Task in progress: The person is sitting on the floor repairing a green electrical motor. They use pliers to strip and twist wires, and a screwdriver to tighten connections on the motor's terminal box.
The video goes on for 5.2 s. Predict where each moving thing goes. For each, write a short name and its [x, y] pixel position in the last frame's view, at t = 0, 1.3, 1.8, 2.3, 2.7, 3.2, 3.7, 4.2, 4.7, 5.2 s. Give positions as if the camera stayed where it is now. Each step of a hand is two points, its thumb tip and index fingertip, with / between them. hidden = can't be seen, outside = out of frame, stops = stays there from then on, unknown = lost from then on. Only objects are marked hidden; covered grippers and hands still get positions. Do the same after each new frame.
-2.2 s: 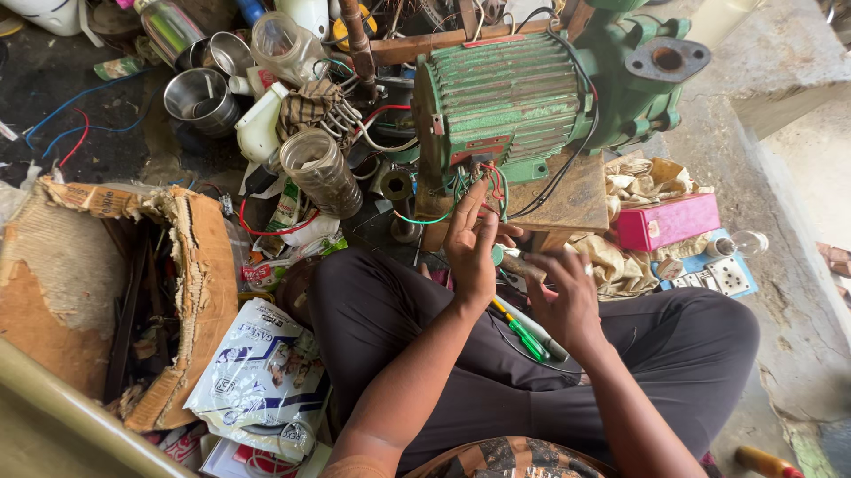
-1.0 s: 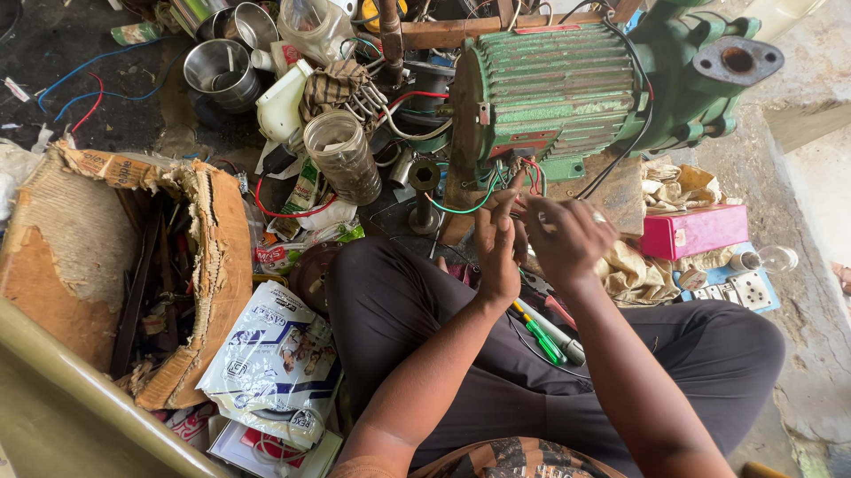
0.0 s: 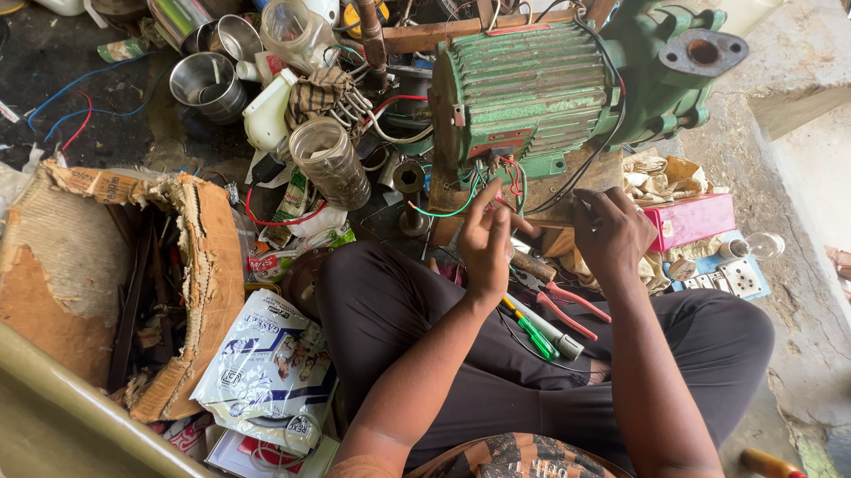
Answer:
bright green wire: [448, 214] [448, 214] [448, 214] [448, 214] [448, 214] [460, 201] [471, 179] [450, 186] [446, 182] [475, 215]
left hand: [503, 211]/[501, 180] [528, 215]/[509, 180] [548, 220]/[512, 172] [547, 235]/[508, 167] [562, 244]/[535, 203] [439, 190]/[427, 183] [482, 188]/[465, 168] [442, 193]/[435, 186] [419, 194]/[417, 189] [471, 249]/[468, 240]

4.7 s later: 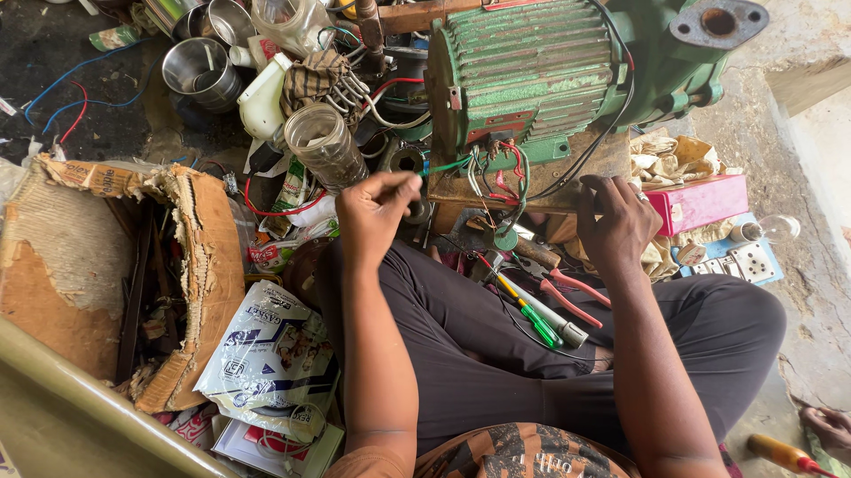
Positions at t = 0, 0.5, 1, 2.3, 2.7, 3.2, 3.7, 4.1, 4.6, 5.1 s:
bright green wire: [443, 167] [470, 202] [469, 181] [449, 211] [435, 213] [392, 193] stops
white motor wires: [476, 179] [476, 179] [473, 174] [454, 187] [464, 185] [483, 184] [487, 180] [485, 179] [486, 176] [479, 166]
left hand: [416, 180]/[414, 176] [470, 237]/[467, 228] [473, 184]/[472, 177] [478, 223]/[466, 207] [469, 209]/[465, 186] [488, 194]/[487, 189] [499, 190]/[492, 179] [495, 190]/[496, 184] [488, 185]/[494, 178] [497, 195]/[514, 170]
right hand: [584, 190]/[585, 185] [582, 186]/[591, 187] [581, 189]/[589, 188] [476, 231]/[483, 204] [482, 234]/[482, 210] [500, 225]/[500, 216] [517, 218]/[518, 208] [519, 210]/[512, 193] [517, 189]/[517, 182] [528, 190]/[526, 184]

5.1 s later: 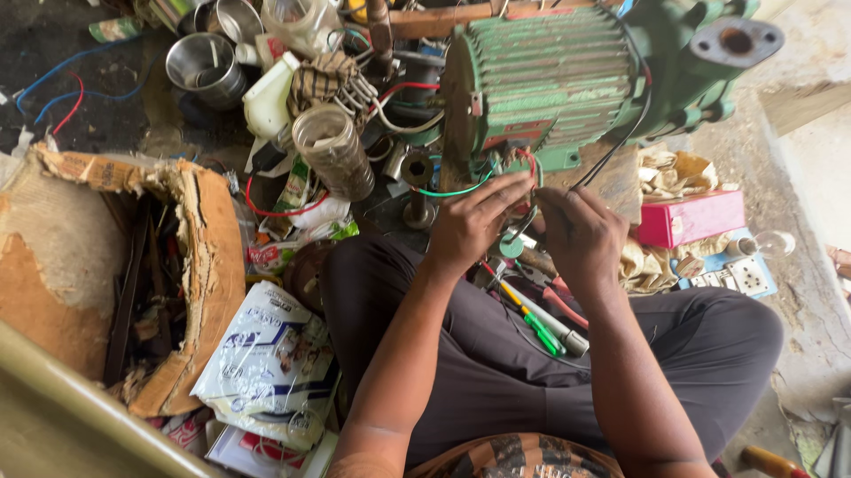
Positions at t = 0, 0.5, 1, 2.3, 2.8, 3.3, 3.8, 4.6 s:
white motor wires: [503, 173] [494, 170] [491, 165] [489, 169] [487, 170] [487, 170] [483, 175] [476, 193]
left hand: [512, 202]/[532, 178] [512, 202]/[515, 193] [515, 196]/[514, 183] [512, 202]/[513, 195] [497, 208]/[508, 196] [509, 208]/[503, 199] [491, 215]/[485, 203] [435, 207]/[424, 179]
right hand: [543, 198]/[542, 192] [550, 201]/[549, 193] [534, 201]/[532, 199] [544, 205]/[545, 198] [532, 231]/[532, 223] [544, 210]/[546, 207] [522, 253]/[515, 243] [478, 260]/[479, 246]

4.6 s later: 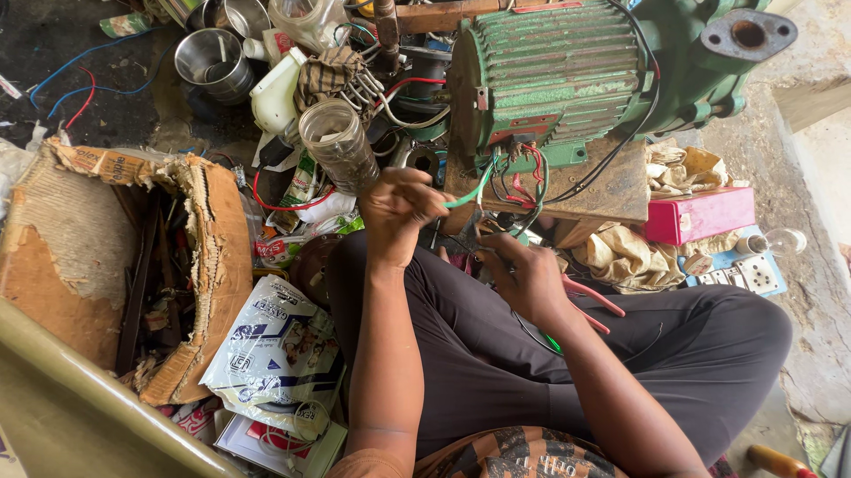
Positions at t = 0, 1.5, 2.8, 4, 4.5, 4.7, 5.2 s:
red-handled pliers: [580, 296] [580, 296] [580, 296] [583, 256] [567, 213] [563, 216] [574, 207]
bright green wire: [465, 198] [523, 169] [543, 189] [536, 173] [530, 178] [533, 178] [529, 167]
left hand: [440, 204]/[429, 176] [508, 168]/[498, 151] [522, 180]/[531, 169] [527, 180]/[528, 169] [526, 184]/[526, 175] [528, 183]/[522, 159] [488, 170]/[467, 149]
right hand: [484, 257]/[484, 244] [545, 185]/[553, 183] [573, 214]/[575, 203] [586, 294]/[580, 254] [557, 239]/[571, 208] [544, 242]/[546, 228] [548, 227]/[548, 231]

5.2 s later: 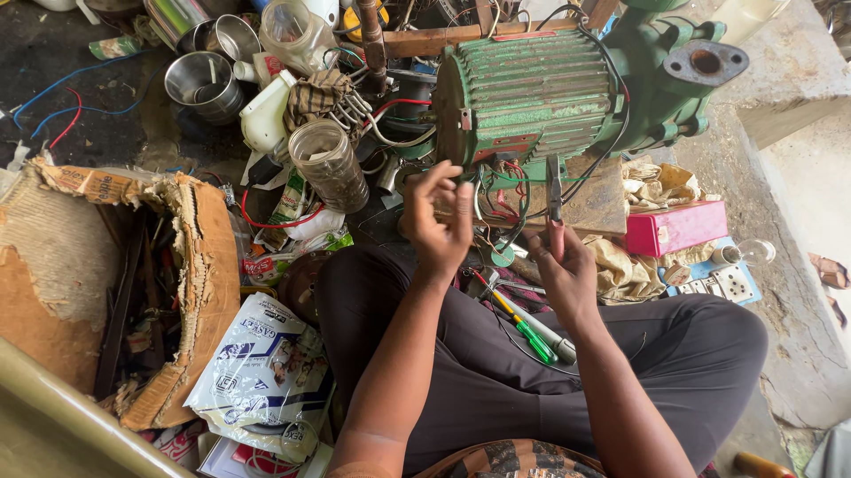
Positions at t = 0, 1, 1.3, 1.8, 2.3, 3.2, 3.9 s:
red-handled pliers: [555, 219] [547, 232] [582, 239] [560, 246] [534, 233] [514, 246] [537, 227]
bright green wire: [512, 182] [525, 195] [496, 187] [506, 186] [493, 186] [481, 183] [498, 186]
left hand: [474, 185]/[452, 165] [514, 207]/[529, 191] [500, 195]/[492, 183] [500, 196]/[511, 180] [502, 204]/[500, 196] [484, 212]/[487, 200] [501, 201]/[503, 189]
right hand: [532, 239]/[533, 242] [526, 252]/[526, 238] [561, 256]/[556, 259] [535, 274]/[549, 238] [525, 250]/[533, 235] [505, 261]/[514, 253] [528, 256]/[534, 220]

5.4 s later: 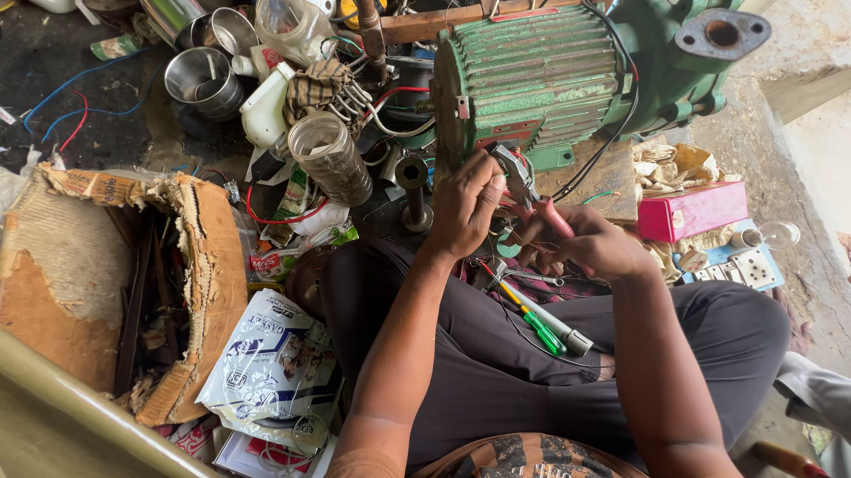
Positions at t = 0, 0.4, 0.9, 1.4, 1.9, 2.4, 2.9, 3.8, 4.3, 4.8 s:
red-handled pliers: [535, 202] [533, 203] [540, 202] [540, 203] [531, 205] [547, 216] [559, 296] [547, 288] [554, 294] hidden
bright green wire: [491, 159] [492, 159] [490, 164] [492, 163] [489, 162] [498, 169] [487, 167] [484, 183] [498, 181] [498, 186]
left hand: [499, 172]/[497, 184] [495, 171]/[493, 186] [510, 186]/[508, 177] [509, 186]/[506, 180] [492, 173]/[493, 186] [501, 180]/[503, 182] [482, 178]/[490, 172] [456, 198]/[464, 170] [488, 196]/[503, 185] [487, 197]/[502, 181]
right hand: [557, 259]/[529, 244] [559, 261]/[523, 248] [550, 246]/[543, 201] [545, 228]/[545, 205] [545, 261]/[527, 246] [541, 272]/[531, 220] [572, 326]/[564, 295] [556, 301]/[560, 279] [519, 202]/[525, 173] [512, 201]/[515, 201]

